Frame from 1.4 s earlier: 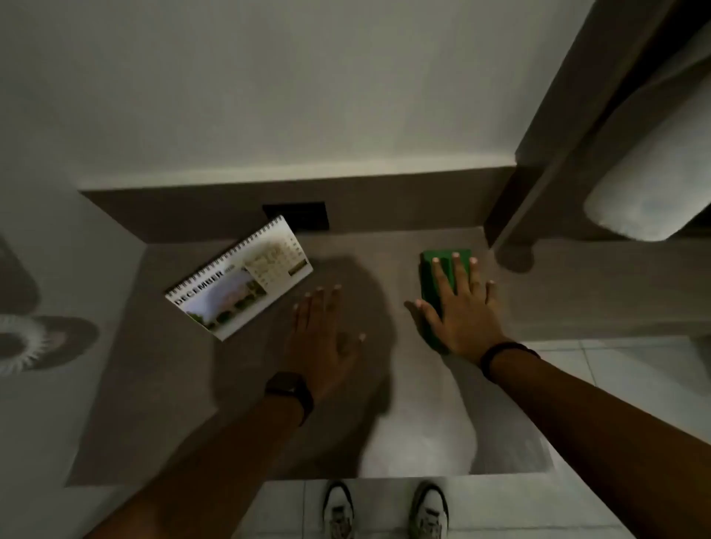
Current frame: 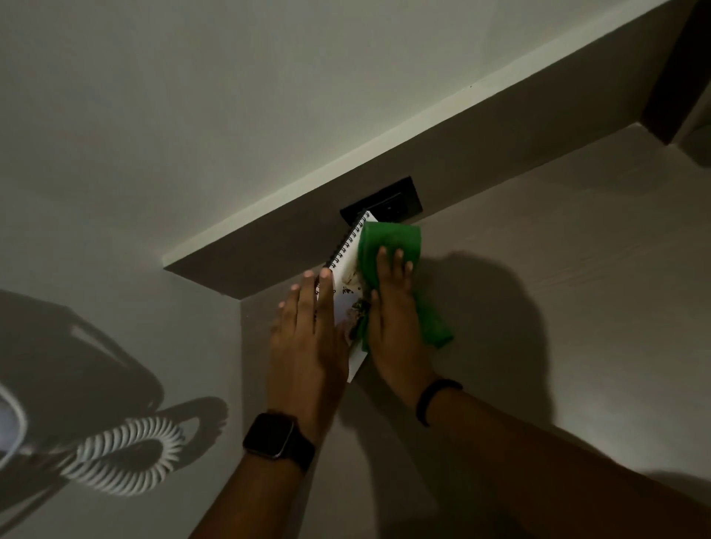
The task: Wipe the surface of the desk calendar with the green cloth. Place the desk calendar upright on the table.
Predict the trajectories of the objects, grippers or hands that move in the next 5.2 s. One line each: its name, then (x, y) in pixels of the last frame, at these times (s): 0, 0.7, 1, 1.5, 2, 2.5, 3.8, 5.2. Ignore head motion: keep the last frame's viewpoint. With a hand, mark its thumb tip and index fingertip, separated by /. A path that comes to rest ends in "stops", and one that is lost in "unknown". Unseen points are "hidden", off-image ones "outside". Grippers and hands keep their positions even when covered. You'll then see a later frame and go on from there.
green cloth: (400, 278) (400, 292) (387, 307) (390, 306) (395, 288) (435, 313) (644, 232) (644, 232)
spiral-bound desk calendar: (349, 291) (360, 290) (358, 288) (355, 288) (352, 288) (350, 290) (342, 297) (321, 281)
left hand: (346, 325)/(319, 274) (355, 338)/(320, 278) (350, 352)/(321, 280) (346, 342)/(320, 278) (343, 347)/(318, 278) (363, 325)/(339, 269) (451, 357)/(391, 330) (320, 344)/(280, 317)
right hand: (372, 291)/(391, 249) (364, 319)/(389, 266) (351, 346)/(357, 295) (359, 334)/(370, 283) (370, 313)/(380, 260) (442, 313)/(434, 267) (436, 284)/(427, 248) (393, 282)/(385, 261)

